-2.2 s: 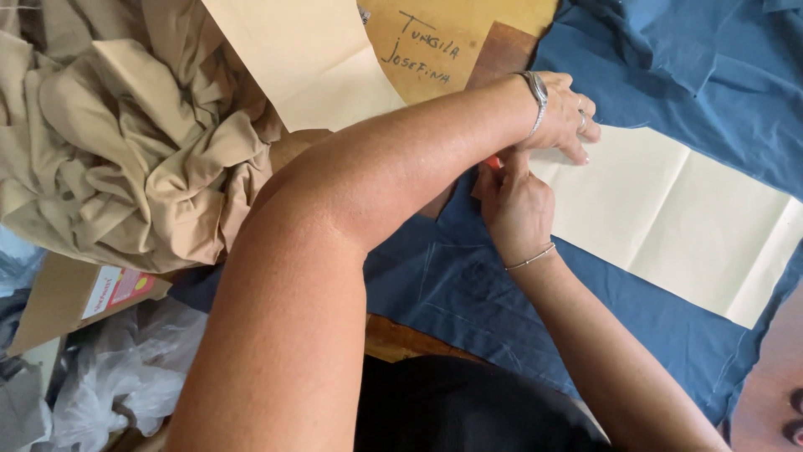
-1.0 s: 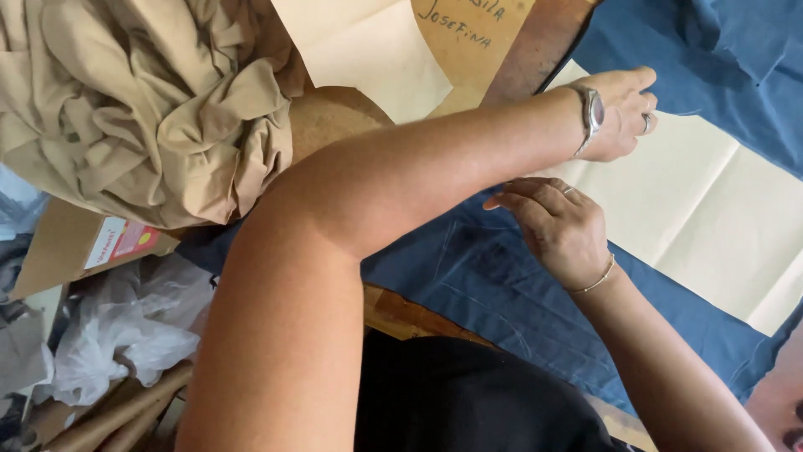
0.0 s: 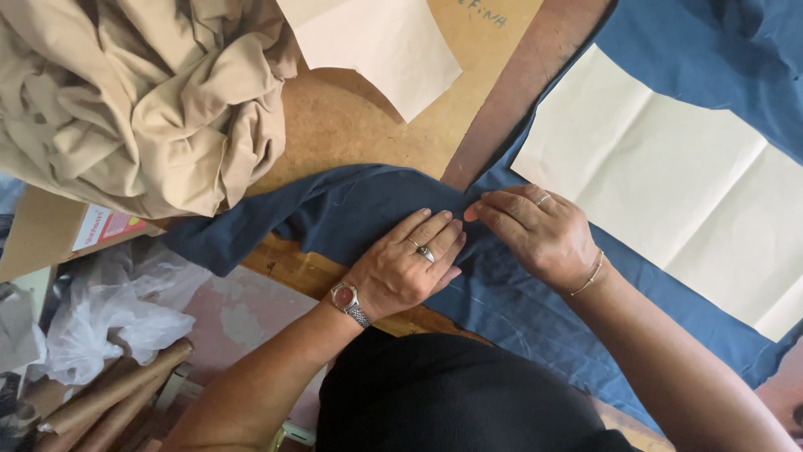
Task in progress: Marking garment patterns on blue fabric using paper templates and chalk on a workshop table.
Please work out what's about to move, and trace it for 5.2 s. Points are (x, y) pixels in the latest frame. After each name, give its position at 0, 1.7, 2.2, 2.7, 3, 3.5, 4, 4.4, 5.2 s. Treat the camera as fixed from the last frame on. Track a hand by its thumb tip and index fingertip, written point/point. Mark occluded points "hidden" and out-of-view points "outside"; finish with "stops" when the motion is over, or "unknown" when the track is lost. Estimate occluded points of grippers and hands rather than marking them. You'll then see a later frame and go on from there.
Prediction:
cream paper pattern template: (671, 182) (742, 187) outside outside outside stops
pink tailor's chalk: (470, 213) (724, 218) (690, 212) (656, 205) (635, 202) (541, 116) (538, 112) (546, 116) (548, 127)
left hand: (465, 267)/(462, 239) (415, 134)/(464, 110) (422, 62)/(428, 60) (526, 109)/(538, 106) (513, 157)/(525, 151) (517, 164)/(523, 132) stops
right hand: (481, 213)/(477, 211) (708, 235)/(700, 219) unknown

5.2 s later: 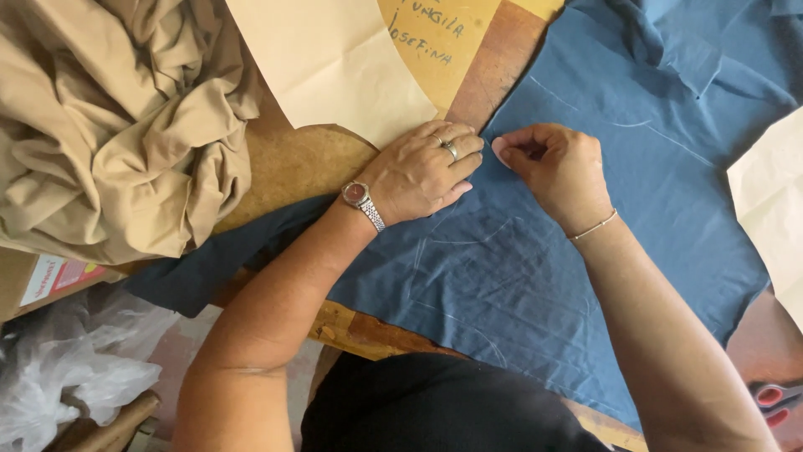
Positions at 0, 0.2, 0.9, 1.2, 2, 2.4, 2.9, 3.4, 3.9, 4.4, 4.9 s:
pink tailor's chalk: (501, 149) (506, 157) (533, 220) (522, 230) (509, 228) (517, 218) (523, 200) (518, 176) (508, 151) (468, 102) (583, 190)
left hand: (475, 182)/(480, 155) (473, 184)/(478, 157) (476, 208)/(487, 183) (491, 283)/(492, 245) (495, 285)/(488, 249) (494, 284)/(488, 247) (491, 283)/(488, 245) (491, 282)/(489, 243) (489, 281)/(489, 244) (487, 287)/(494, 244) (464, 300)/(470, 235)
right hand: (503, 156)/(501, 146) (509, 163)/(508, 153) (536, 208)/(542, 202) (527, 220)/(530, 211) (510, 222)/(521, 216) (521, 212)/(528, 206) (521, 197)/(526, 189) (521, 177)/(525, 167) (515, 162)/(514, 149) (478, 102)/(465, 89) (589, 191)/(589, 175)

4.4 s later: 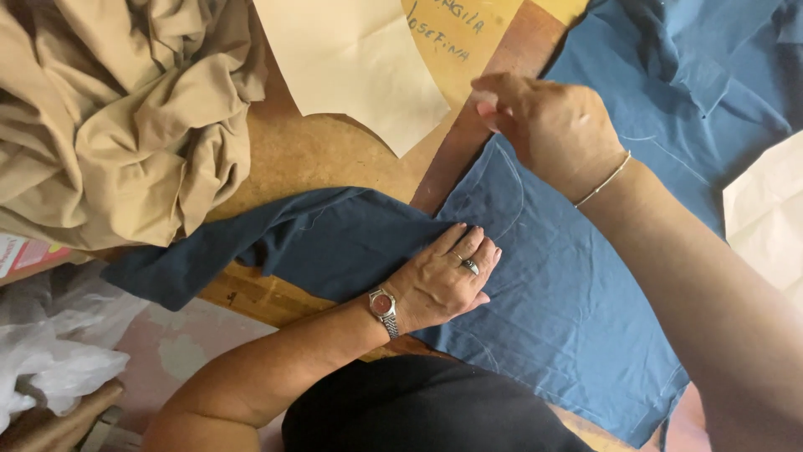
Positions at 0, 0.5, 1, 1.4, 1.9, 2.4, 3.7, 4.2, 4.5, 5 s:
pink tailor's chalk: (484, 104) (592, 203) (619, 299) (775, 235) (782, 265) (772, 294) (763, 255) (797, 303) (765, 245) (757, 245)
left hand: (486, 293)/(497, 251) (463, 306)/(476, 242) (537, 329)/(559, 245) (574, 226)/(591, 154) (563, 221)/(581, 152) (567, 220)/(592, 154) (571, 221)/(591, 154) (572, 211)/(575, 136) (625, 161)/(648, 98) (631, 137)/(639, 66)
right hand: (495, 106)/(482, 91) (600, 204)/(599, 188) (618, 301)/(619, 296) (778, 237)/(773, 234) (783, 268)/(786, 264) (775, 299)/(787, 286) (766, 262)/(770, 248) outside/(797, 302) (761, 247)/(762, 248) (758, 246)/(760, 246)

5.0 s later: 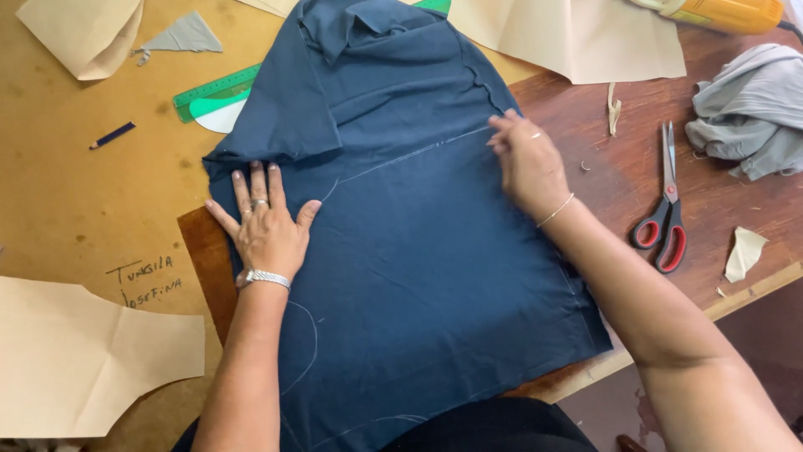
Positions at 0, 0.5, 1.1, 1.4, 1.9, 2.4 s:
pink tailor's chalk: (494, 142) (499, 289) (617, 231) (597, 175) (599, 166) (599, 166)
left hand: (316, 203)/(274, 168) (407, 373)/(370, 316) (394, 427)/(345, 381) (389, 427)/(346, 387) (396, 435)/(343, 384) (448, 368)/(420, 336)
right hand: (495, 142)/(497, 140) (500, 286)/(500, 287) (626, 229)/(620, 228) (598, 187)/(612, 169) (637, 273)/(644, 245) (719, 61)/(747, 15)

